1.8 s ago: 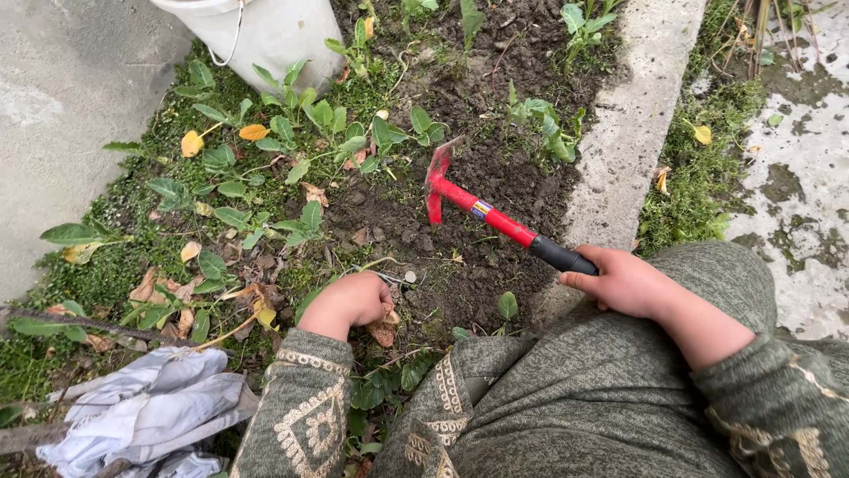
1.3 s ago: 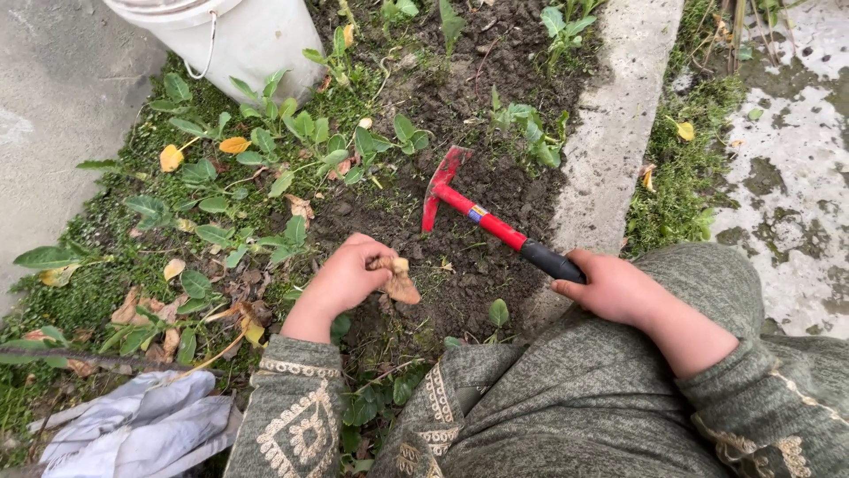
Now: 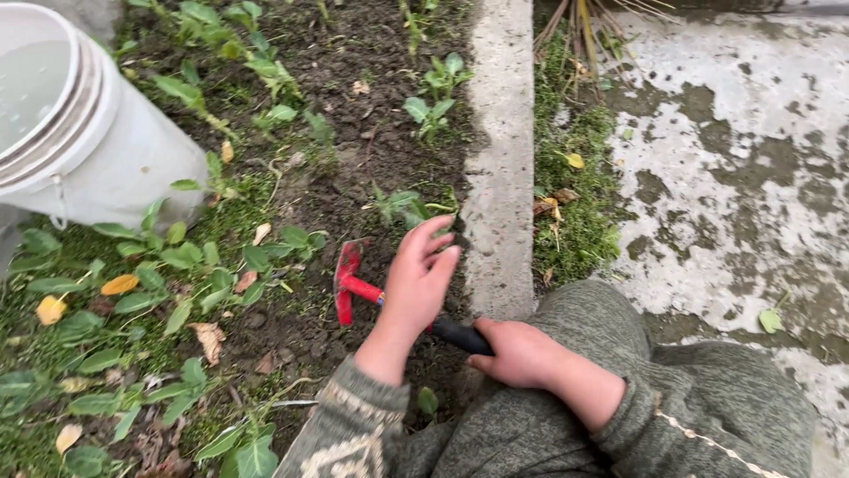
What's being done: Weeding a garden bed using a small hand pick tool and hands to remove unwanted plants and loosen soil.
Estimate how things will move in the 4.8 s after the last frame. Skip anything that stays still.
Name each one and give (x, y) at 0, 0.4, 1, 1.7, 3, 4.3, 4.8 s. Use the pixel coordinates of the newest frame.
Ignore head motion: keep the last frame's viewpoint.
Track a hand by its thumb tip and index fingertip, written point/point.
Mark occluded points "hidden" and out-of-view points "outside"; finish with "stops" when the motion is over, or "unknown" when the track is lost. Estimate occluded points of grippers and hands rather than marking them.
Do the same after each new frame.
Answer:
red hand pick with black grip: (377, 295) (383, 308) (357, 321) (366, 315) (390, 294) (396, 283) (632, 231)
left hand: (452, 249)/(451, 219) (268, 314)/(270, 299) (245, 340)/(251, 318) (250, 334)/(247, 312) (297, 308)/(297, 310) (295, 298)/(296, 290) (496, 205)/(496, 205)
right hand: (471, 363)/(480, 343) (471, 374)/(468, 347) (439, 384)/(440, 346) (434, 369)/(442, 345) (466, 366)/(467, 335) (467, 361)/(470, 334) (596, 342)/(602, 343)

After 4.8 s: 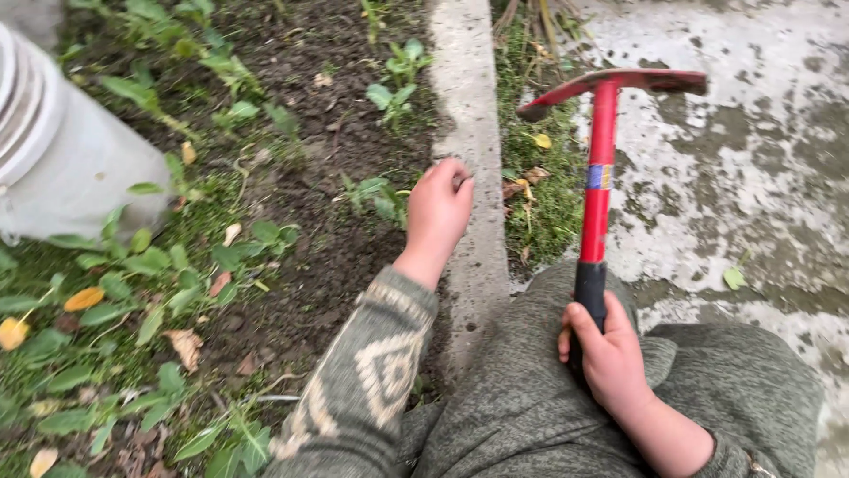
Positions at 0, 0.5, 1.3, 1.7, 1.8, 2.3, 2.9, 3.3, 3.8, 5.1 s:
red hand pick with black grip: (598, 197) (608, 194) (377, 305) (397, 319) (386, 312) (360, 308) (319, 343) (291, 336) (273, 344) (352, 332)
left hand: (467, 183)/(467, 183) (447, 166)/(461, 133) (242, 327)/(228, 305) (259, 318)/(250, 297) (264, 316)/(260, 297) (234, 321)/(237, 306) (179, 375)/(204, 347) (163, 398)/(169, 380) (143, 424)/(154, 404) (227, 355)/(201, 342)
right hand: (573, 307)/(578, 308) (582, 300)/(584, 297) (454, 352)/(468, 333) (478, 361)/(490, 342) (475, 356)/(488, 337) (441, 353)/(456, 338) (389, 368)/(399, 349) (363, 359)/(376, 338) (339, 368)/(350, 344) (425, 357)/(434, 336)

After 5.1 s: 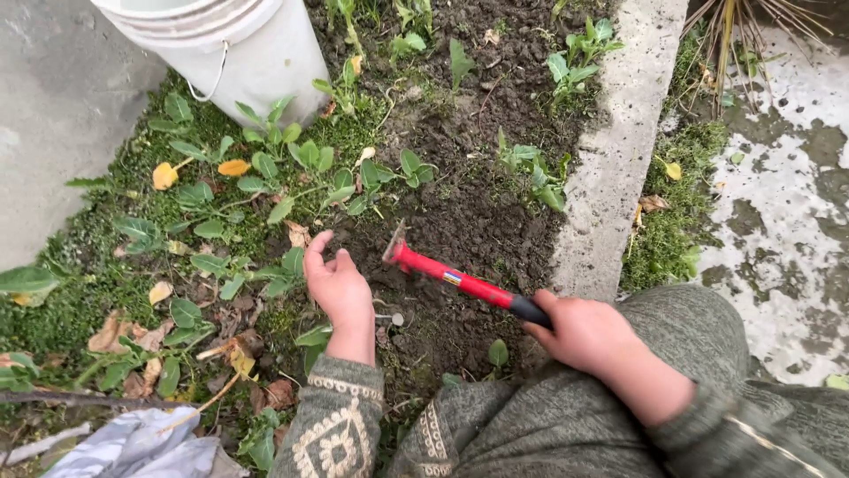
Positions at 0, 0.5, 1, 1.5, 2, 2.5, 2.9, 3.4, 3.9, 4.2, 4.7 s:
red hand pick with black grip: (463, 281) (505, 272) (517, 283) (514, 234) (493, 211) (495, 196) (497, 227) (517, 242) (538, 231) (536, 244) (556, 265)
left hand: (345, 259)/(329, 238) (377, 250)/(361, 227) (384, 254)/(376, 234) (400, 241)/(390, 224) (427, 237)/(418, 216) (442, 236)/(439, 217) (428, 246)/(426, 229) (435, 242)/(436, 225) (441, 243)/(441, 227) (440, 238)/(443, 221) (429, 242)/(429, 226)
right hand: (531, 330)/(541, 314) (586, 331)/(594, 309) (604, 342)/(614, 333) (587, 315)/(598, 293) (542, 291)/(551, 270) (528, 275)/(541, 260) (540, 303)/(550, 283) (576, 324)/(584, 306) (604, 328)/(609, 296) (599, 328)/(611, 318) (629, 367)/(637, 343)

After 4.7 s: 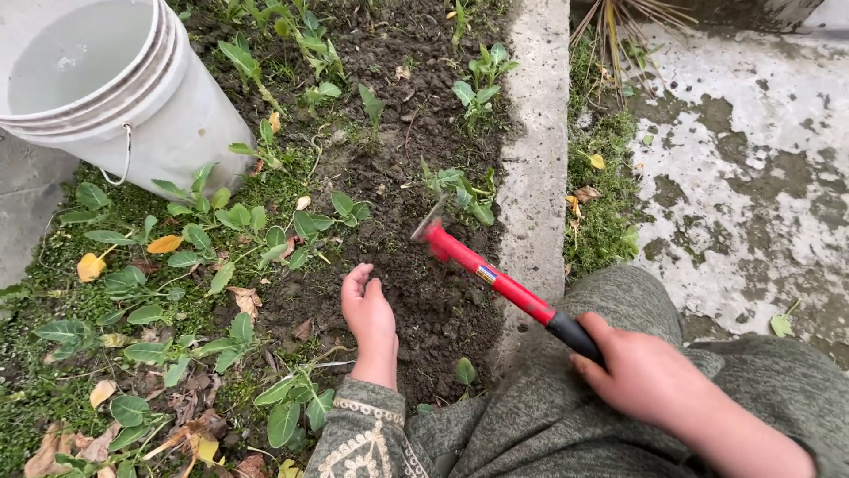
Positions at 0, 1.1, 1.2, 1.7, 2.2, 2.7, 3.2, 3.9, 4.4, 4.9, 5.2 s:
red hand pick with black grip: (495, 280) (450, 304) (464, 305) (504, 290) (507, 250) (494, 286) (513, 279) (478, 273) (469, 244) (478, 236) (463, 239)
left hand: (374, 282)/(371, 266) (355, 284)/(352, 266) (349, 282)/(346, 266) (383, 278)/(384, 260) (383, 282)/(384, 265) (387, 281)/(388, 264) (391, 281)/(394, 266) (380, 284)/(376, 268) (375, 287)/(371, 272) (384, 286)/(381, 270) (353, 288)/(348, 271)
right hand: (577, 364)/(581, 338) (532, 389)/(535, 359) (534, 382)/(542, 365) (582, 362)/(588, 339) (583, 329)/(586, 302) (563, 361)/(575, 347) (590, 364)/(593, 336) (553, 344)/(552, 311) (544, 333)/(545, 293) (539, 315)/(541, 283) (526, 322)/(526, 287)

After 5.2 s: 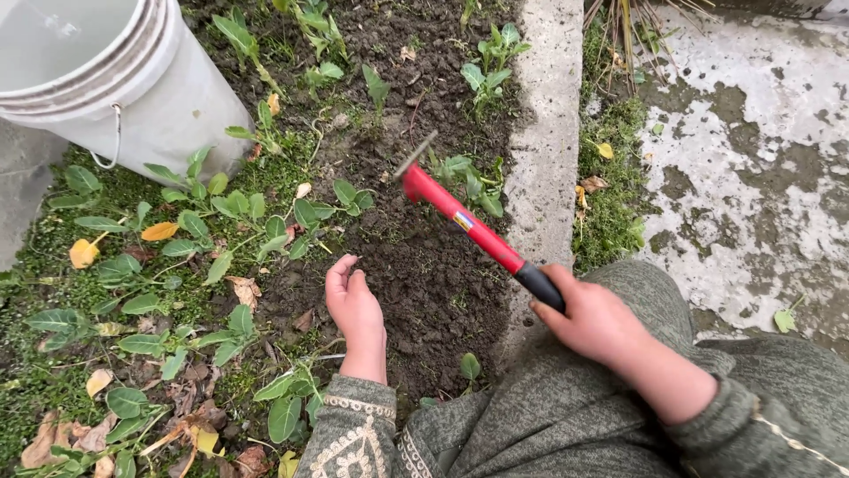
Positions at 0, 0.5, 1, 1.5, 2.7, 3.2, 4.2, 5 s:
red hand pick with black grip: (472, 227) (460, 263) (436, 282) (422, 271) (434, 315) (465, 305) (522, 297) (515, 280)
left hand: (358, 276)/(353, 259) (346, 275)/(342, 259) (316, 278)/(312, 261) (303, 277)/(295, 256) (262, 286)/(264, 269) (312, 271)/(315, 252) (363, 264)/(367, 246) (374, 267)/(379, 251)
right hand: (537, 313)/(537, 277) (524, 333)/(527, 308) (514, 349)/(512, 323) (501, 343)/(497, 312) (533, 373)/(534, 350) (550, 366)/(550, 339) (619, 378)/(624, 361) (615, 367)/(612, 350)

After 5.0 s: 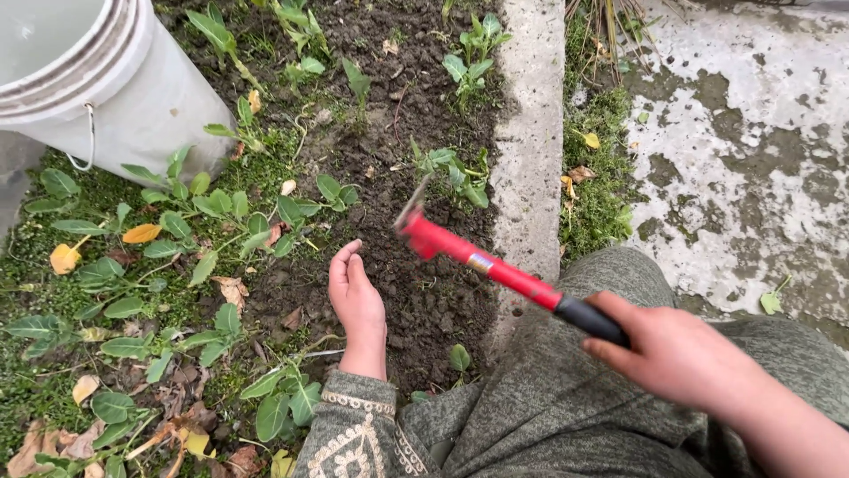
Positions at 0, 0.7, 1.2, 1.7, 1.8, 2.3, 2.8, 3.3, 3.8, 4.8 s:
red hand pick with black grip: (492, 267) (487, 264) (428, 251) (429, 220) (438, 237) (453, 251) (406, 191) (325, 106) (352, 129) (328, 158)
left hand: (352, 259)/(358, 243) (331, 264)/(334, 247) (326, 261)/(327, 243) (345, 263)/(342, 244) (351, 259)/(347, 241) (369, 252)/(360, 228) (476, 244)/(468, 238) (381, 154)/(371, 146) (396, 186)/(389, 186) (366, 197)/(373, 205)
right hand: (589, 349)/(586, 332) (566, 334)/(573, 318) (515, 331)/(513, 295) (492, 304)/(497, 276) (496, 313)/(505, 293) (509, 321)/(518, 319) (475, 292)/(472, 251) (496, 316)/(481, 288) (496, 315)/(484, 296) (498, 305)/(488, 297)

